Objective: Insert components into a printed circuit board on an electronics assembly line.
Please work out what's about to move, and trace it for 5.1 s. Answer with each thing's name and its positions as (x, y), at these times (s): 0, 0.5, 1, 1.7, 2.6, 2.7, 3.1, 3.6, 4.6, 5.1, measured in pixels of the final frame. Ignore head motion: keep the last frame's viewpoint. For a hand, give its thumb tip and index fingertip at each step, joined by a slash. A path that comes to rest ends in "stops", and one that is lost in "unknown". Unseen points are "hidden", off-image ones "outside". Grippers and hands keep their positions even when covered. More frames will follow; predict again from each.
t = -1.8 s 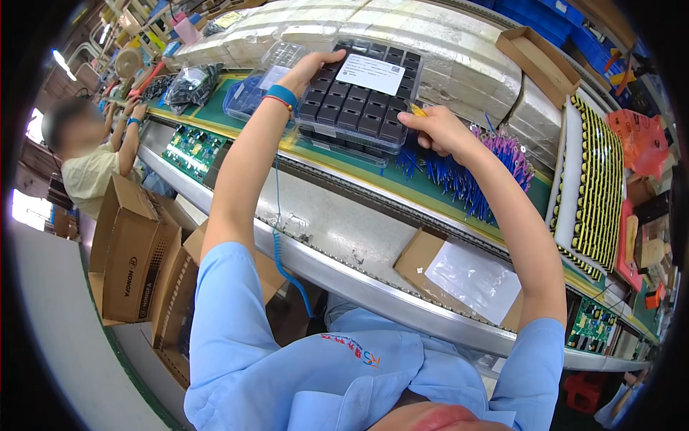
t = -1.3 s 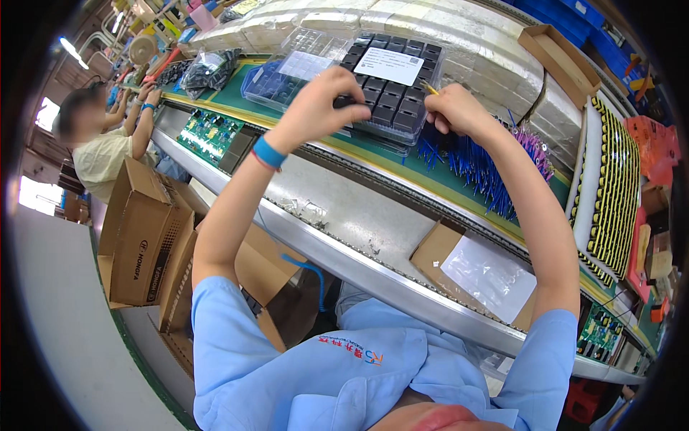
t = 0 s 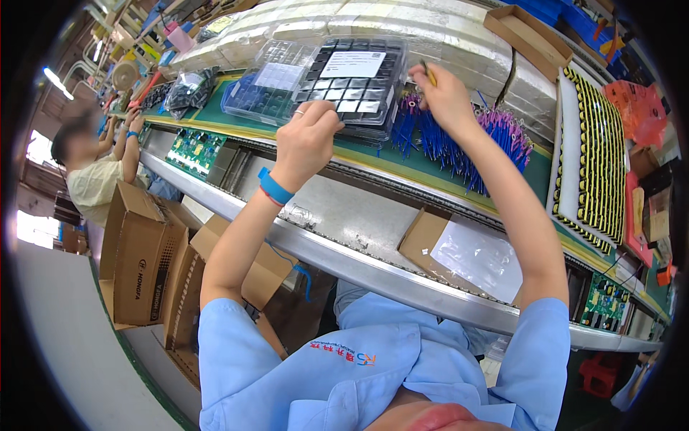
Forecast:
clear plastic lid with white label: (352, 79) (345, 68) (264, 75) (267, 82) (267, 82) (267, 82) (267, 82) (267, 82) hidden hidden
yellow utility knife: (431, 75) (421, 71) (463, 99) (480, 256) (488, 268) (483, 264) (482, 266) (482, 266) hidden hidden
green circuit board panel: (195, 151) (195, 151) (195, 151) (195, 151) (205, 147) (198, 156) (234, 165) (380, 217) (419, 236) (419, 236)
left hand: (339, 122)/(332, 123) (325, 115)/(317, 115) (233, 97)/(241, 103) (208, 133)/(204, 131) (183, 162)/(174, 159) (179, 171)/(170, 165) (200, 188)/(195, 168) (322, 261)/(346, 220) (339, 115)/(351, 88) (336, 108)/(373, 73)
right hand: (416, 77)/(412, 72) (403, 75)/(398, 73) (440, 100)/(429, 100) (486, 269)/(485, 246) (494, 266)/(491, 251) (488, 264)/(485, 250) (493, 259)/(491, 244) (391, 131)/(391, 105) (374, 119)/(376, 100) (463, 189)/(451, 169)

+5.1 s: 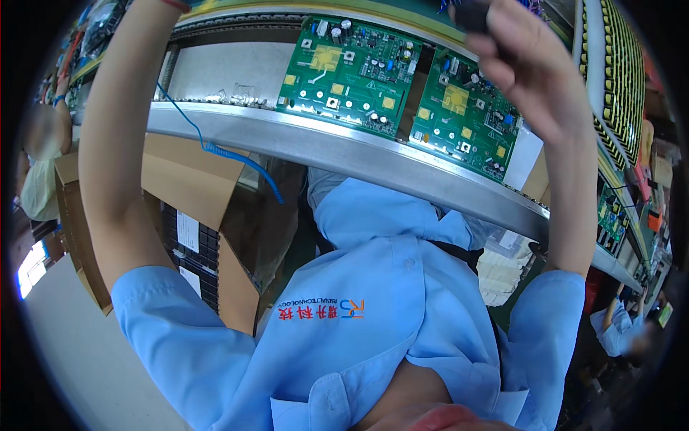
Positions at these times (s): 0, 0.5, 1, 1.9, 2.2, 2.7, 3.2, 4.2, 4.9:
black cube relay: (472, 16) (449, 135) (514, 170) stops
black cube relay: hidden (470, 160) (499, 160) (510, 167) (491, 156) (483, 160) (535, 187) stops
black cube relay: hidden hidden (353, 49) (355, 106) (450, 144) stops
black cube relay: hidden hidden (307, 57) (322, 109) (317, 85) (293, 68) (306, 95) (382, 120) (407, 128)
right hand: (497, 27)/(466, 4) (452, 154)/(447, 108) (470, 167)/(470, 119) (500, 184)/(503, 141) (489, 175)/(492, 124) (491, 176)/(493, 149) (516, 157)/(517, 129) (602, 43)/(611, 30) unknown

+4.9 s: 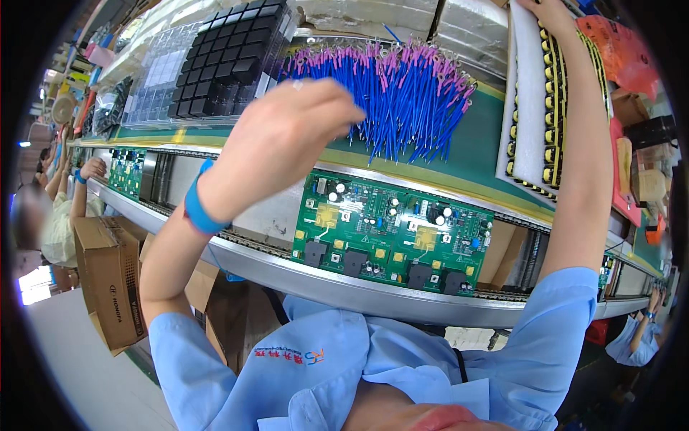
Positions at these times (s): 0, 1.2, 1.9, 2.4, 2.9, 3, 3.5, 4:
blue wire with pink ring terminal: hidden hidden hidden (437, 183) (438, 210) (442, 211) (430, 219) (417, 242)
left hand: (335, 132)/(356, 116) (429, 95)/(446, 93) (474, 135)/(505, 140) (416, 171)/(421, 166) (427, 192)/(422, 187) (429, 192)/(424, 186) (428, 188)/(423, 181) (430, 190)/(439, 180)
right hand: (523, 0)/outside (568, 7)/(559, 0) (482, 237)/(489, 217) (482, 238)/(489, 221) (501, 238)/(497, 206) (504, 238)/(501, 204) (498, 244)/(499, 211) (504, 235)/(498, 204)

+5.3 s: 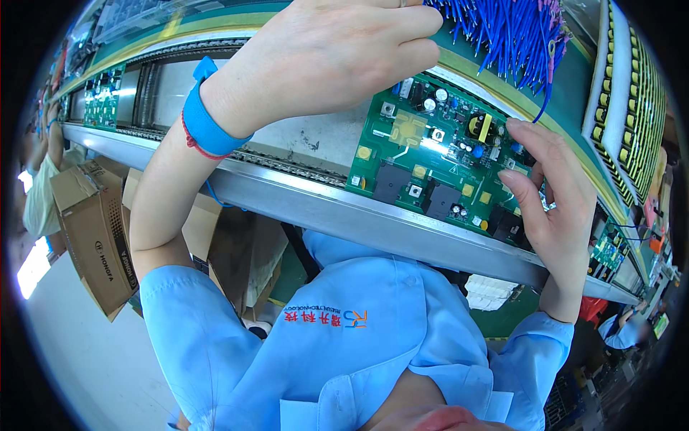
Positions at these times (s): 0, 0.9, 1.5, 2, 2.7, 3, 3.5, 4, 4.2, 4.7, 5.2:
green circuit board panel: (490, 167) (490, 167) (490, 167) (483, 171) (585, 262) (588, 249) (613, 274) (610, 261) stops
green circuit board panel: (103, 98) (103, 98) (103, 98) (103, 98) (103, 98) (103, 98) (125, 75) (128, 90) (153, 87) (335, 115) (470, 166)
left hand: (397, 57)/(389, 59) (393, 51)/(386, 55) (396, 48)/(404, 49) (103, 63)/(99, 25) unknown
right hand: (510, 174)/(514, 132) (507, 175)/(510, 131) (479, 187)/(470, 144) (356, 208)/(344, 172) (519, 242)/(511, 217) (529, 216)/(525, 202) (573, 231)/(572, 224) (588, 214)/(589, 210) (620, 182)/(621, 176) (613, 160)/(630, 142) (615, 162)/(628, 149)

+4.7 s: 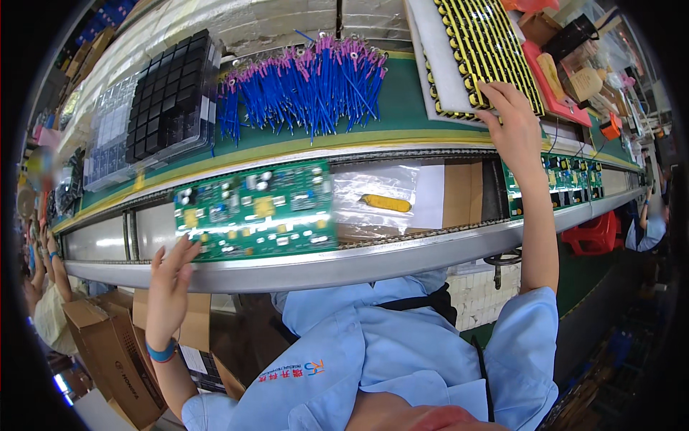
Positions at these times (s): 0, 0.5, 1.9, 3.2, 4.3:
green circuit board panel: (255, 212) (361, 203) (355, 201) stops
yellow and black transformer: hidden (490, 105) (433, 164) (421, 166) (421, 166)
yellow and black transformer: hidden hidden hidden (453, 151) (332, 173)
left hand: (184, 263)/(184, 234) (297, 258)/(312, 225) (358, 61)/(364, 48) (362, 149)/(348, 146) (263, 151)/(256, 147)
right hand: (484, 112)/(484, 86) (491, 112)/(491, 91) (443, 175)/(436, 154) (447, 170)/(440, 145) (352, 182)/(327, 154)

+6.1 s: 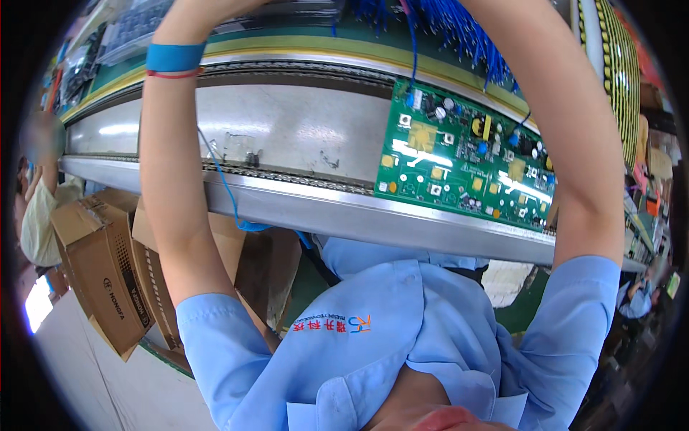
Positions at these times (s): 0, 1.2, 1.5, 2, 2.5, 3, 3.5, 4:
black cube relay: hidden (469, 151) (459, 194) (453, 195) (459, 198) stops
black cube relay: hidden hidden hidden hidden (298, 167) (296, 143) (311, 118) (363, 153)
black cube relay: hidden hidden (575, 187) (519, 201) (517, 200) (520, 190) (512, 209) (510, 209)
black cube relay: hidden hidden (593, 204) (549, 220) (548, 219) (547, 210) (531, 236) (529, 232)
left hand: outside (454, 177)/(492, 124) (435, 206)/(470, 177) (424, 199)/(461, 162) (290, 164)/(252, 150) (301, 154)/(284, 136) (308, 121)/(322, 91) (373, 177)/(384, 134)
right hand: outside (582, 49)/(559, 7) (565, 207)/(561, 150) (521, 223)/(531, 180) (522, 221)/(528, 183) (522, 213)/(529, 176) (511, 225)/(519, 194) (508, 223)/(512, 193)

